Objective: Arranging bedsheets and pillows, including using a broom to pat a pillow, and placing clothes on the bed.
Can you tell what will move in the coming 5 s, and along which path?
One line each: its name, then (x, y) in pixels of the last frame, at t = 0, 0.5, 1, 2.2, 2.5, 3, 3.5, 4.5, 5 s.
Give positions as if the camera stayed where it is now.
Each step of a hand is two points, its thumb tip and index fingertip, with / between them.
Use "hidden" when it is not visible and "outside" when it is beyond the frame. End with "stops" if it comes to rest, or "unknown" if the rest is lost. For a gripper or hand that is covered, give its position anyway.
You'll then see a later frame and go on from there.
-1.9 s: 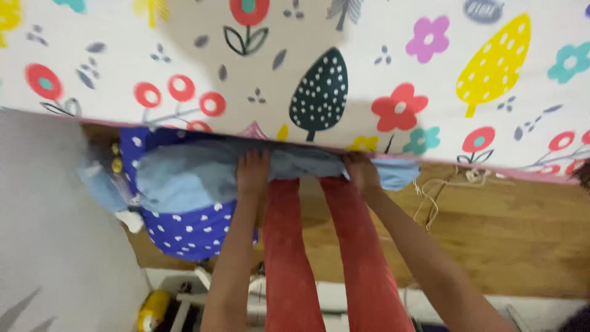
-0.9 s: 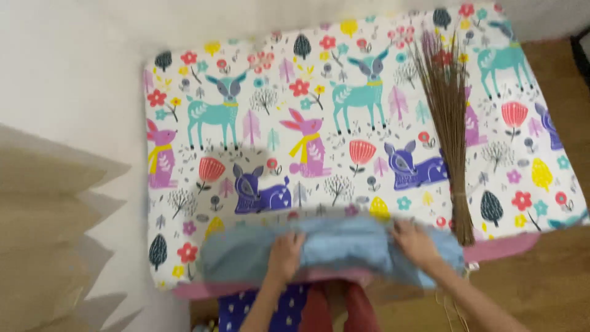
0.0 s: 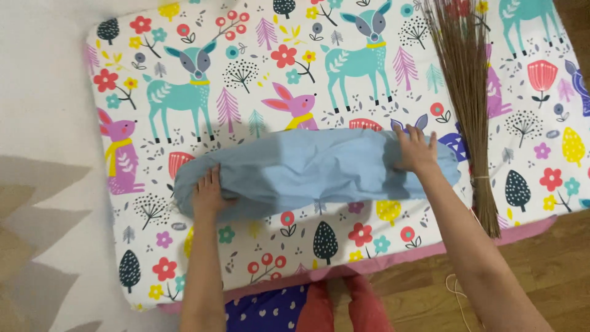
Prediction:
light blue bolster pillow: (315, 171) (315, 195) (327, 181) outside outside (275, 8) (275, 8) (287, 1) outside
brown stick broom: (470, 106) (470, 106) (470, 106) (470, 106) (470, 106) (431, 50) (461, 141) (516, 136) (491, 136)
single thin broom stick: hidden hidden hidden hidden hidden (310, 90) (310, 90) (310, 90) (292, 143)
left hand: (237, 198)/(210, 161) (237, 223)/(222, 182) (235, 221)/(232, 198) outside (230, 55)/(217, 24) (268, 85)/(263, 62) (317, 72)/(314, 58) unknown
right hand: (394, 168)/(397, 125) (405, 186)/(393, 169) (405, 186)/(401, 147) unknown

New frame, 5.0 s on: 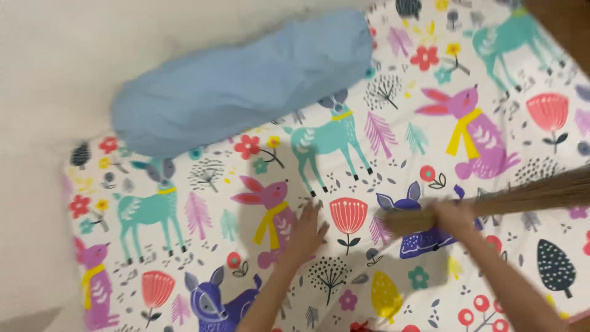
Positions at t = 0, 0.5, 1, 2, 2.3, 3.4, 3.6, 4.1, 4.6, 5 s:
brown stick broom: (507, 203) (501, 305) outside outside outside hidden hidden hidden hidden hidden
single thin broom stick: (261, 260) outside outside hidden hidden hidden hidden hidden hidden hidden
left hand: (324, 223)/(316, 201) outside outside outside unknown
right hand: (439, 222)/(426, 207) (380, 298)/(360, 277) outside outside outside outside outside outside outside outside

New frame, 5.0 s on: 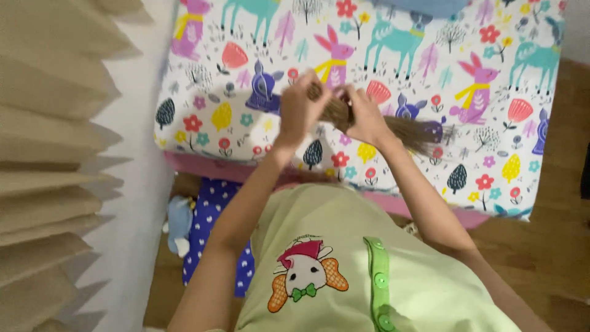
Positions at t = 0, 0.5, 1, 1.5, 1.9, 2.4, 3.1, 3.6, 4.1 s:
brown stick broom: (383, 125) (335, 135) (272, 132) (252, 158) (257, 161) (229, 156) (387, 52) (399, 88) (409, 99)
purple pillow with white hearts: (219, 235) (219, 235) (219, 235) (230, 237) (227, 232) (235, 199) (308, 130) (285, 133) (280, 139)
left hand: (328, 86)/(318, 87) (245, 112)/(249, 111) (217, 207)/(221, 209) (245, 220)/(251, 215) (247, 223)/(250, 215) unknown
right hand: (341, 125)/(337, 94) (313, 145)/(307, 129) (248, 164)/(243, 153) (230, 179)/(226, 170) (235, 188)/(231, 181) (239, 170)/(228, 158) (380, 96)/(387, 84) (375, 111)/(372, 108) (377, 123)/(396, 127)

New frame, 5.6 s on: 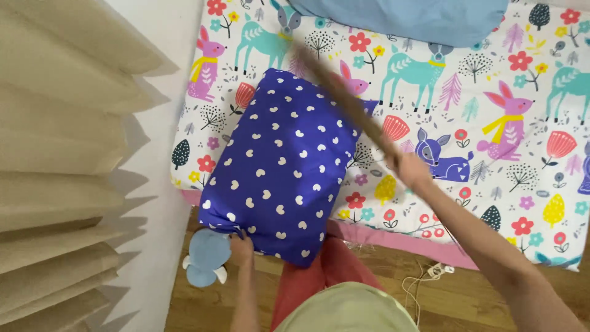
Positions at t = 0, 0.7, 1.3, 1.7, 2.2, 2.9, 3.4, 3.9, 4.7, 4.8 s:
brown stick broom: (358, 115) (341, 201) (369, 155) (395, 164) (400, 207) (363, 200) (327, 209) (427, 185) (402, 179) (363, 185)
purple pillow with white hearts: (281, 166) (283, 177) (282, 181) (281, 179) (289, 175) (288, 175) (285, 176) (286, 181) (282, 185) (283, 186)
left hand: (242, 227)/(235, 231) (240, 240)/(236, 241) (244, 242)/(232, 238) (253, 247)/(246, 244) (249, 242)/(247, 245) (252, 245)/(251, 247) (252, 245)/(251, 250) (252, 246)/(251, 249) (253, 250)/(249, 244) (253, 251)/(249, 245)
right hand: (388, 165)/(389, 154) (385, 217)/(378, 204) (391, 198)/(394, 184) (409, 193)/(412, 174) (417, 226)/(408, 204) (381, 209)/(370, 191) (381, 229)/(379, 217) (419, 195)/(428, 184) (396, 190)/(400, 172) (377, 207)/(376, 195)

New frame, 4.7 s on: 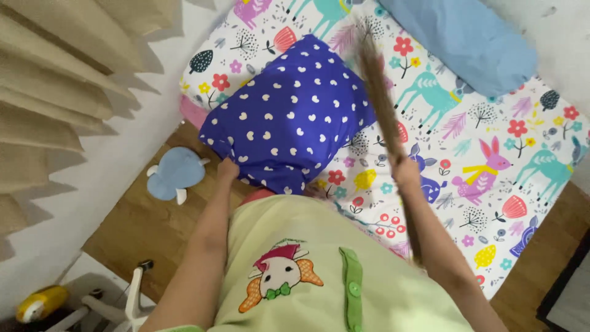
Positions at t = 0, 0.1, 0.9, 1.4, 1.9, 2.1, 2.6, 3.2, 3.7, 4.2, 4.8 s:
brown stick broom: (395, 148) (361, 136) (415, 189) (433, 174) (448, 156) (419, 168) (386, 133) (334, 101) (275, 51) stops
purple pillow with white hearts: (288, 115) (288, 116) (294, 108) (317, 110) (329, 132) (315, 141) (308, 140) (311, 149) (305, 143) (299, 132) (298, 123)
left hand: (235, 158)/(233, 153) (235, 158)/(232, 154) (277, 164)/(280, 159) (333, 104)/(346, 79) (253, 107)/(247, 105) (243, 131)/(234, 133) (227, 123)/(212, 118) (220, 127)/(218, 131) (232, 174)/(234, 154) (208, 134)/(212, 129) (222, 125)/(226, 120)
right hand: (385, 156)/(394, 145) (363, 162)/(366, 154) (410, 219)/(423, 207) (419, 199)/(435, 187) (425, 188)/(443, 176) (406, 195)/(422, 181) (389, 191)/(402, 173) (344, 149)/(354, 127) (270, 127)/(275, 110) (225, 145)/(230, 125) (230, 117)/(229, 106)

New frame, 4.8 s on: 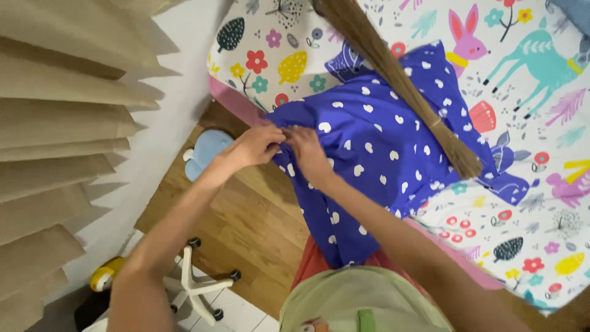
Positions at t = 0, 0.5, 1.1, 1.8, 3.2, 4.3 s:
brown stick broom: (396, 78) (396, 78) (396, 78) (396, 78) (396, 78) (483, 38)
purple pillow with white hearts: (378, 148) (384, 149) (390, 153) (380, 142) (366, 139) (346, 138)
left hand: (277, 149)/(281, 143) (281, 144)/(291, 141) (280, 133)/(288, 131) (307, 141)/(297, 129) (271, 148)/(263, 144) (269, 132)/(260, 133)
right hand: (287, 141)/(285, 126) (302, 140)/(300, 116) (307, 170)/(297, 164) (346, 127)/(339, 118) (387, 158)/(401, 137) (458, 85)/(474, 79)

